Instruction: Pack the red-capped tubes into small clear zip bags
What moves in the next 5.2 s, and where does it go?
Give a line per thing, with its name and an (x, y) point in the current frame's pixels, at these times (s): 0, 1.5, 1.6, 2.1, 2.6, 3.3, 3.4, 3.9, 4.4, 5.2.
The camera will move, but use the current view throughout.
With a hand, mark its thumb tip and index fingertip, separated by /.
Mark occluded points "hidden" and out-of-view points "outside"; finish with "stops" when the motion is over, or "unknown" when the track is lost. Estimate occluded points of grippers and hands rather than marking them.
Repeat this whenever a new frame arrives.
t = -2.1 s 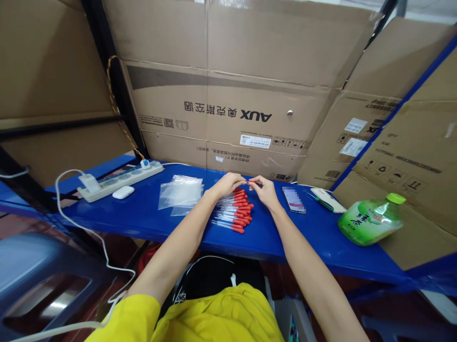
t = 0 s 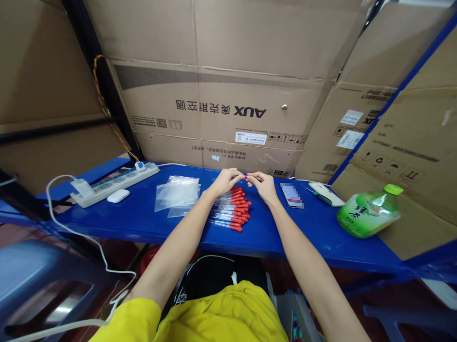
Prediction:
left hand: (245, 177)/(245, 181) (230, 185)/(233, 186) (230, 186)/(233, 186) (230, 185)/(235, 185) (235, 174)/(234, 178) (240, 174)/(242, 179) stops
right hand: (247, 177)/(247, 177) (244, 184)/(239, 182) (244, 185)/(238, 182) (243, 186)/(238, 182) (245, 179)/(243, 174) (246, 174)/(245, 173) stops

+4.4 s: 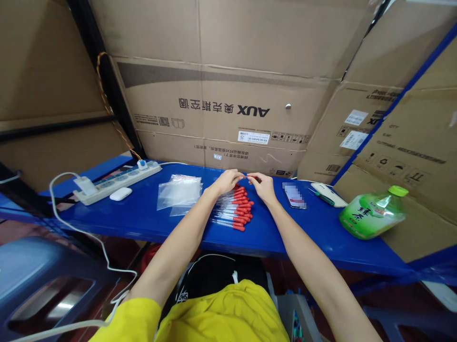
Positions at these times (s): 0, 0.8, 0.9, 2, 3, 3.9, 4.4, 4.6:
left hand: (243, 177)/(246, 180) (244, 174)/(246, 178) (244, 175)/(246, 179) (244, 174)/(242, 172) (222, 151)/(226, 167) (224, 154)/(229, 170) (228, 156)/(231, 169) (227, 156)/(231, 169)

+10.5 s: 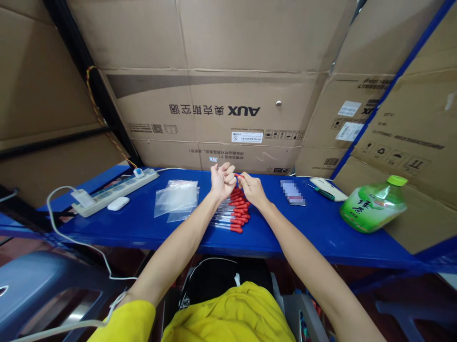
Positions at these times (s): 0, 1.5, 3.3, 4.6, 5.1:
left hand: (220, 162)/(221, 172) (220, 161)/(219, 170) (212, 167)/(217, 171) (235, 173)/(236, 176) (238, 171)/(239, 170)
right hand: (240, 178)/(240, 185) (238, 179)/(237, 179) (240, 179)/(239, 180) (241, 179)/(236, 175) (242, 178)/(238, 169)

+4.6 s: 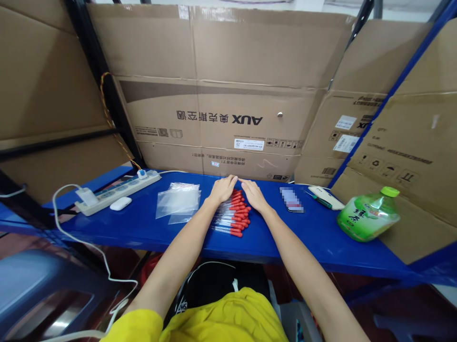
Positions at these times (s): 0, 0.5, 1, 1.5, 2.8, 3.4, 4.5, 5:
red-capped tube: (239, 180) (234, 178) (228, 177) hidden hidden hidden hidden hidden
small clear zip bag: (179, 200) (179, 200) (179, 200) (184, 200) (226, 206) (227, 207) (200, 192) (210, 192)
pile of red-capped tubes: (231, 214) (231, 214) (231, 214) (231, 214) (231, 214) (231, 214) (225, 202) (225, 193)
left hand: (236, 178)/(237, 180) (239, 176)/(241, 175) (184, 193)/(178, 183) (187, 192)/(194, 189) (235, 210)/(233, 217) (229, 210)/(228, 214) (191, 191)/(192, 199) (205, 189)/(204, 197)
right hand: (243, 184)/(237, 180) (243, 183)/(239, 174) (239, 185)/(236, 176) (239, 184)/(236, 177) (234, 217)/(235, 220) (236, 213)/(235, 216) (218, 219)/(217, 203) (220, 209)/(217, 195)

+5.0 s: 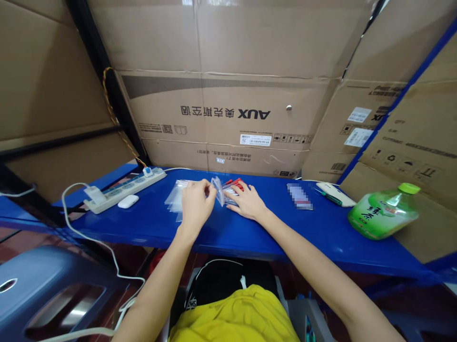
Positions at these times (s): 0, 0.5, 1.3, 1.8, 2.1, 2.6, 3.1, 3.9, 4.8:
small clear zip bag: (218, 190) (240, 179) (244, 172) (242, 173) (237, 175) (231, 168) (220, 171) (223, 173) (218, 171)
pile of red-capped tubes: (233, 191) (240, 200) stops
red-capped tube: hidden hidden hidden hidden hidden hidden hidden (244, 176) (221, 173)
left hand: (213, 187)/(212, 195) (245, 173)/(240, 175) (234, 163)/(227, 161) (232, 160)/(229, 168) (230, 160)/(227, 167) (236, 160)/(243, 162) (217, 158)/(225, 163) (221, 161)/(228, 165) (217, 161)/(225, 163)
right hand: (227, 207)/(224, 193) (244, 177)/(246, 171) (254, 173)/(256, 171) (255, 176)/(258, 164) (251, 175)/(249, 175) (246, 176)/(246, 176) (246, 196)/(250, 194) (251, 178)/(253, 178) (241, 196)/(241, 195)

